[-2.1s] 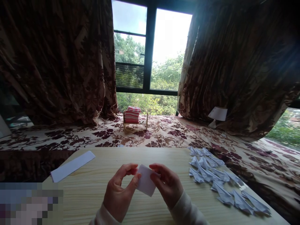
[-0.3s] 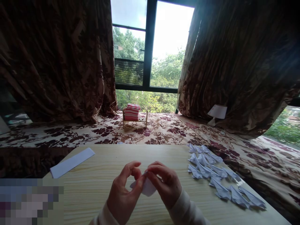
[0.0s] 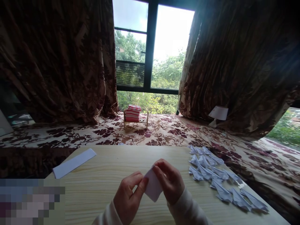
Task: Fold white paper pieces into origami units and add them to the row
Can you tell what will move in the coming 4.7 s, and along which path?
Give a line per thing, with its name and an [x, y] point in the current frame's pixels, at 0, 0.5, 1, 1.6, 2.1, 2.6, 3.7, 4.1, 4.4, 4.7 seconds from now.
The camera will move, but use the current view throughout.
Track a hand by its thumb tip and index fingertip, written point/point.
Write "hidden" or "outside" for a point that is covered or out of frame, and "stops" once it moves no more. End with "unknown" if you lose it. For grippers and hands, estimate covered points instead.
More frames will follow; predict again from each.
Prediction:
small white folded paper: [153, 185] [153, 191] [147, 167] [122, 148] [133, 163] [147, 180] [149, 179] [149, 181] [147, 175] [147, 176]
left hand: [147, 180]/[147, 194] [146, 184]/[148, 194] [141, 173]/[143, 182] [123, 159]/[125, 162] unknown
right hand: [155, 166]/[155, 171] [153, 172]/[152, 178] [145, 176]/[143, 175] [161, 159]/[160, 165] unknown

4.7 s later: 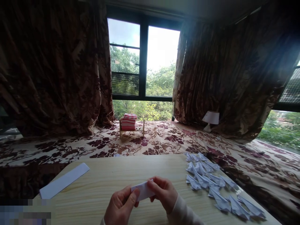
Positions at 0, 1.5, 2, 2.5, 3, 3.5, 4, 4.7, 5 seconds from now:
small white folded paper: [143, 191] [144, 206] [141, 188] [146, 192] [144, 192] [143, 201] [142, 203] [140, 198] [139, 191]
left hand: [140, 189]/[139, 204] [141, 199]/[140, 215] [138, 189]/[143, 196] [143, 193]/[146, 207] [142, 192]/[139, 210] [142, 196]/[134, 213] [140, 192]/[139, 205] [134, 187]/[134, 199] [134, 184]/[136, 192]
right hand: [148, 180]/[146, 188] [144, 194]/[146, 199] [158, 168]/[154, 179] [144, 184]/[145, 194] [144, 182]/[145, 194] [141, 190]/[145, 200] [141, 196]/[142, 206] [144, 188]/[147, 201] [148, 179]/[146, 188]

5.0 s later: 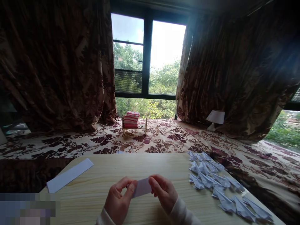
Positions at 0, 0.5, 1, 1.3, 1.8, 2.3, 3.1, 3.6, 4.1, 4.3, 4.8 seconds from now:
small white folded paper: [142, 187] [144, 181] [145, 185] [143, 184] [143, 180] [143, 188] [145, 189] [145, 186] [140, 178] [145, 179] [142, 182]
left hand: [137, 180]/[139, 188] [140, 188]/[141, 176] [146, 195]/[144, 177] [144, 192]/[142, 176] [138, 186]/[142, 186] [141, 187]/[142, 198] [144, 195]/[148, 199] [144, 190]/[145, 202] [139, 183]/[141, 187] [139, 182]/[139, 189] [140, 180]/[146, 182]
right hand: [151, 176]/[149, 185] [152, 175]/[150, 184] [151, 178]/[148, 187] [151, 178]/[147, 177] [153, 176]/[149, 177] [145, 185]/[145, 188] [143, 193]/[146, 198] [143, 190]/[143, 195] [150, 176]/[148, 181] [148, 181]/[149, 186] [148, 186]/[143, 186]

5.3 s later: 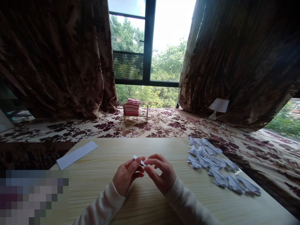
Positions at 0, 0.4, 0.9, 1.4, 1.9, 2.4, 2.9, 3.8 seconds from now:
small white folded paper: [141, 162] [141, 162] [141, 161] [142, 165] [143, 164] [145, 164] [144, 163] [145, 174]
left hand: [140, 159]/[145, 159] [141, 161]/[146, 157] [141, 162]/[146, 157] [142, 163]/[147, 158] [143, 162]/[148, 159] [139, 163]/[135, 154] [145, 167]/[143, 165] [141, 161]/[142, 159]

